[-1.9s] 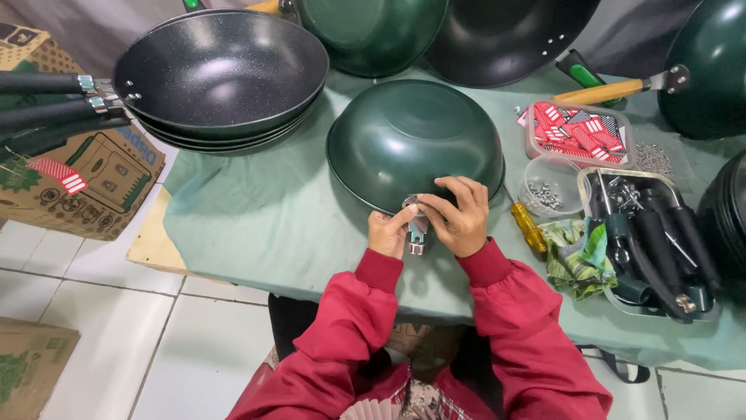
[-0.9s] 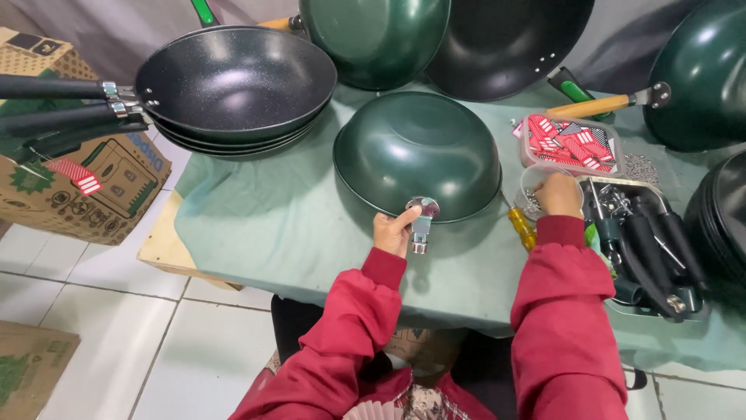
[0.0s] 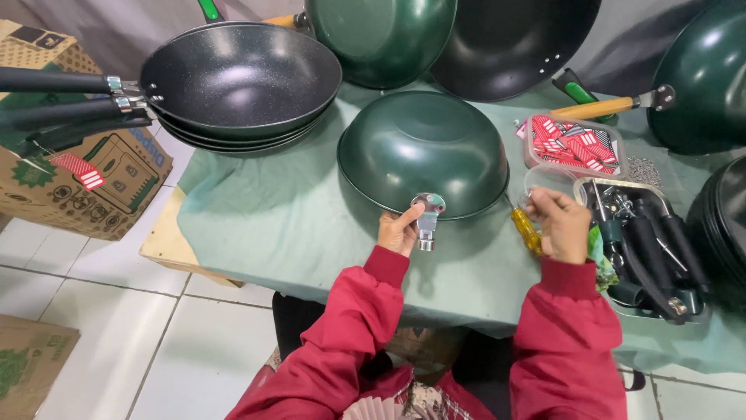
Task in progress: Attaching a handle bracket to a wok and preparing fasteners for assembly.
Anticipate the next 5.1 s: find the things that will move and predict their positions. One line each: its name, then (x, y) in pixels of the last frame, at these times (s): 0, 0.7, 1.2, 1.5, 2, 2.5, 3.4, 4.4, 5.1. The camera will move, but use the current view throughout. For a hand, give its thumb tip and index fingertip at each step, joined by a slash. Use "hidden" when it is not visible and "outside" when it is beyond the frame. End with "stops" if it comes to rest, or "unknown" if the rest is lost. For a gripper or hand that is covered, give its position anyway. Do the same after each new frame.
left hand: (423, 206)/(413, 190) (424, 206)/(414, 190) (422, 208)/(415, 196) (426, 209)/(420, 199) (425, 208)/(421, 203) (431, 208)/(428, 208) (423, 208)/(422, 200) stops
right hand: (535, 193)/(536, 190) (440, 214)/(442, 208) (435, 210)/(434, 199) (431, 209)/(432, 197) (441, 203)/(436, 196) (458, 202)/(445, 196) (462, 217)/(455, 233) (535, 198)/(542, 192) (546, 172)/(554, 172)

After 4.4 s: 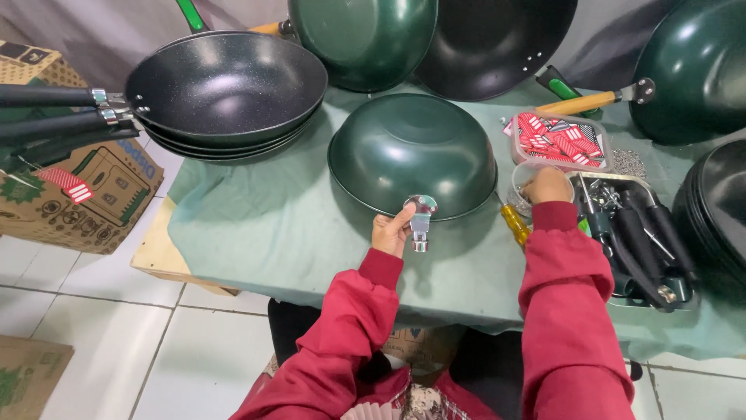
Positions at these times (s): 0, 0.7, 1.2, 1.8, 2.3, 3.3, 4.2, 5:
right hand: (525, 195)/(532, 189) (533, 168)/(541, 168) (440, 210)/(439, 202) (423, 217)/(424, 212) (423, 220)/(422, 213) (419, 217)/(424, 212) (417, 223)/(423, 213) (440, 219)/(423, 213)

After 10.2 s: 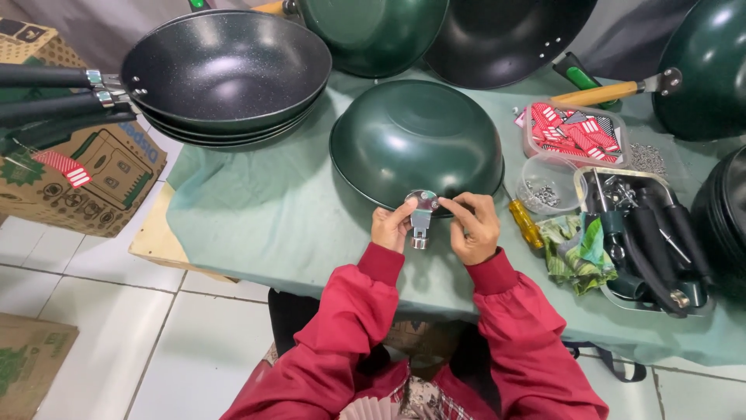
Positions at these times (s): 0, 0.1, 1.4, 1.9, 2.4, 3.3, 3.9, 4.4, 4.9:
right hand: (466, 208)/(441, 199) (465, 207)/(438, 202) (464, 206)/(435, 199) (459, 205)/(431, 202) (543, 189)/(548, 186) (535, 174)/(539, 173) (437, 220)/(437, 213) (433, 195)/(435, 177) (426, 194)/(426, 178)

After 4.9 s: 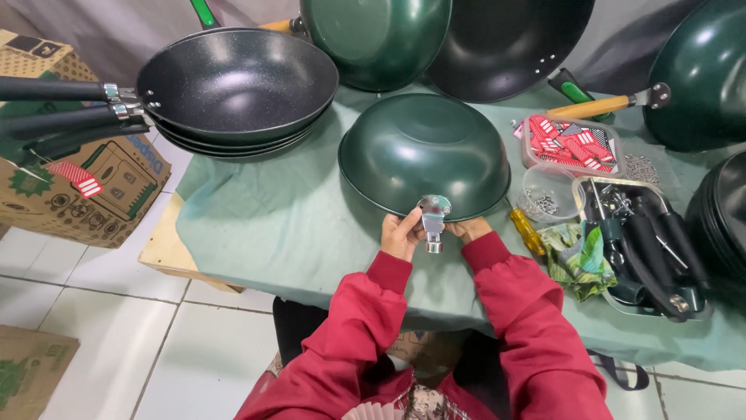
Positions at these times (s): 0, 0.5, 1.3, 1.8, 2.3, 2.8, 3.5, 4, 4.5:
left hand: (423, 208)/(423, 206) (424, 211)/(423, 206) (418, 212)/(413, 202) (418, 215)/(414, 206) (421, 216)/(416, 205) (421, 215)/(415, 204) (413, 219)/(408, 210) (418, 215)/(415, 207) (412, 202)/(411, 193)
right hand: (432, 208)/(431, 193) (429, 220)/(425, 209) (437, 232)/(431, 231) (511, 235)/(497, 227) (536, 199)/(539, 196) (535, 191)/(537, 195) (423, 205)/(421, 201) (449, 191)/(452, 187) (438, 198)/(440, 190)

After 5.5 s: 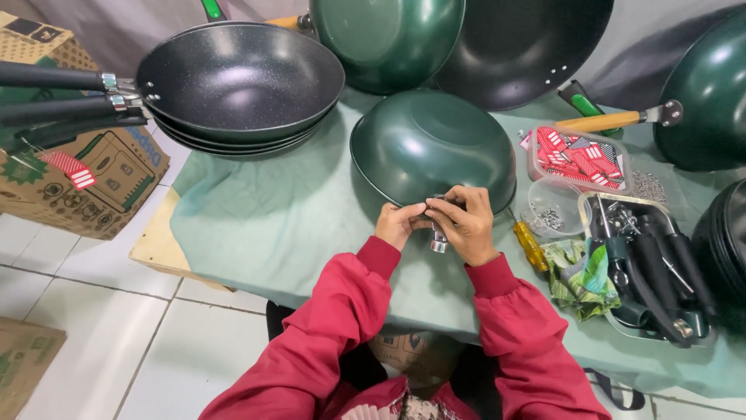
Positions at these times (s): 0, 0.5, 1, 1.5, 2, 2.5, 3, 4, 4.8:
dark green wok: (432, 153) (433, 155) (432, 154) (439, 135) (446, 124) (446, 125) (443, 125) stops
chrome handle bracket: (438, 229) (439, 230) (438, 228) (451, 202) (465, 189) (455, 191) (455, 185) stops
left hand: (425, 207)/(427, 201) (424, 208)/(427, 201) (423, 207)/(426, 200) (430, 182)/(432, 178) (438, 174)/(438, 162) stops
right hand: (430, 204)/(430, 199) (434, 207)/(431, 200) (431, 203)/(432, 199) (450, 179)/(449, 175) (462, 164)/(463, 158) (452, 168)/(452, 161) (471, 162)/(448, 160) (480, 156)/(450, 160) (478, 156)/(449, 156)

